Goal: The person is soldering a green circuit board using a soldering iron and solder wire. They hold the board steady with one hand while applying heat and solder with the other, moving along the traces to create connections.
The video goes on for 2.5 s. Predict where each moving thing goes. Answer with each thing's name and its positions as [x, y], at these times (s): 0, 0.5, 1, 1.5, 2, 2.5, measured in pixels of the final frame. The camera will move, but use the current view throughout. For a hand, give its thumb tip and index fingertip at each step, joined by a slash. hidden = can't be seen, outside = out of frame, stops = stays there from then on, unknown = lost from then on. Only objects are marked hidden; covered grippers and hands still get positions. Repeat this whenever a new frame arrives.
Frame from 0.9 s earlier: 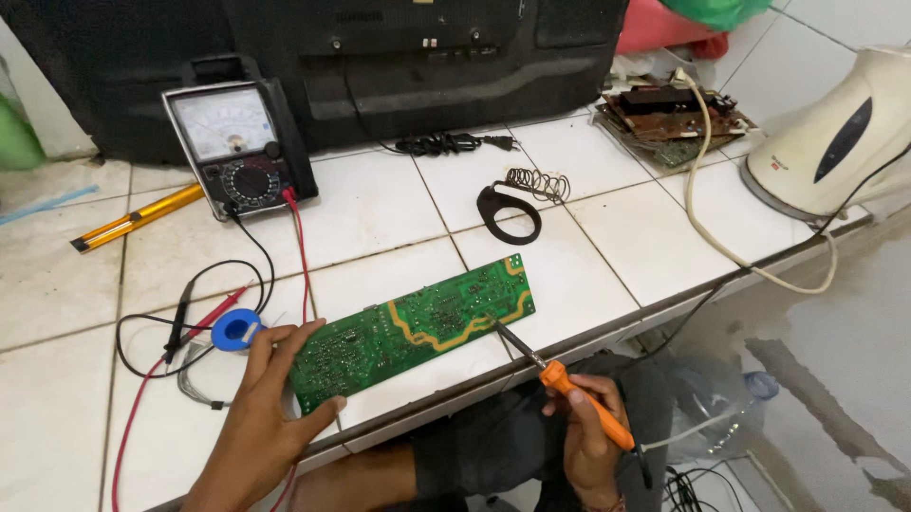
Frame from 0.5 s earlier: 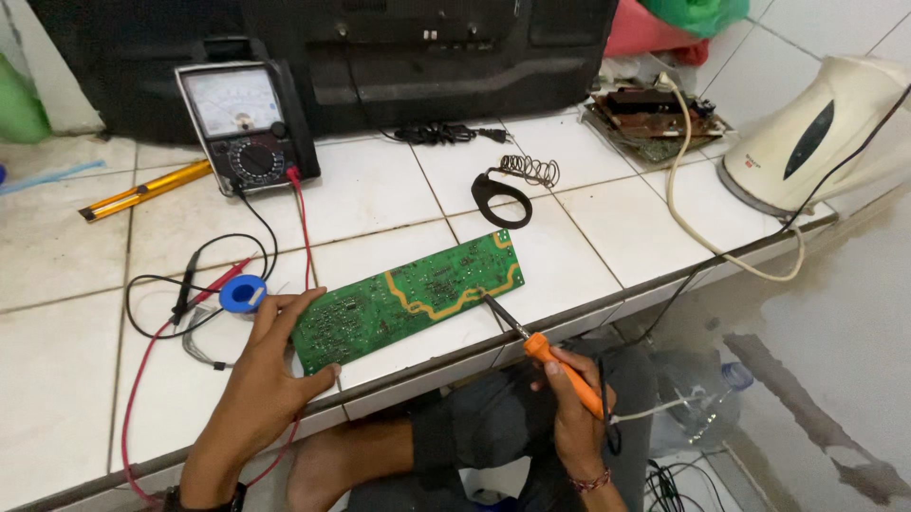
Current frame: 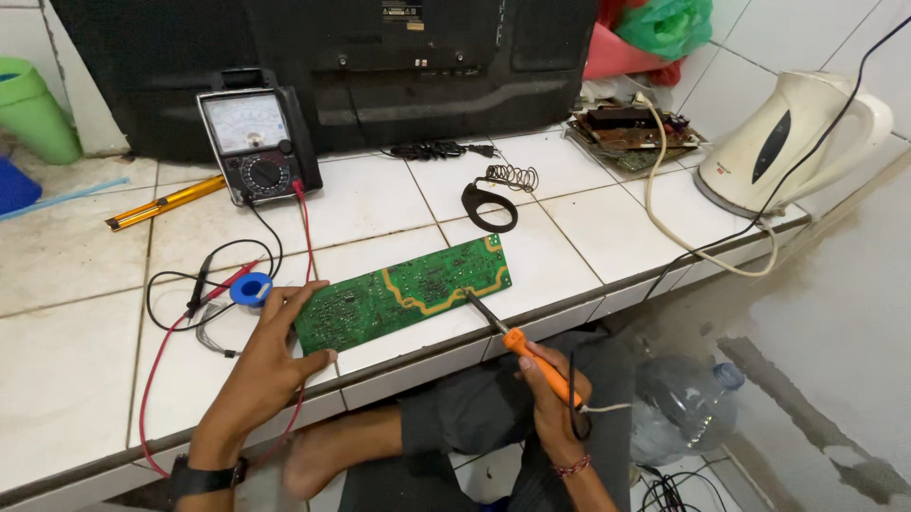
orange-handled soldering iron: [525, 351] [522, 353] [524, 352] [526, 349] [526, 352] [515, 394]
right hand: [526, 360]/[528, 343] [523, 364]/[521, 349] [525, 365]/[525, 350] [528, 363]/[527, 349] [525, 366]/[525, 353] [522, 403]/[519, 396]

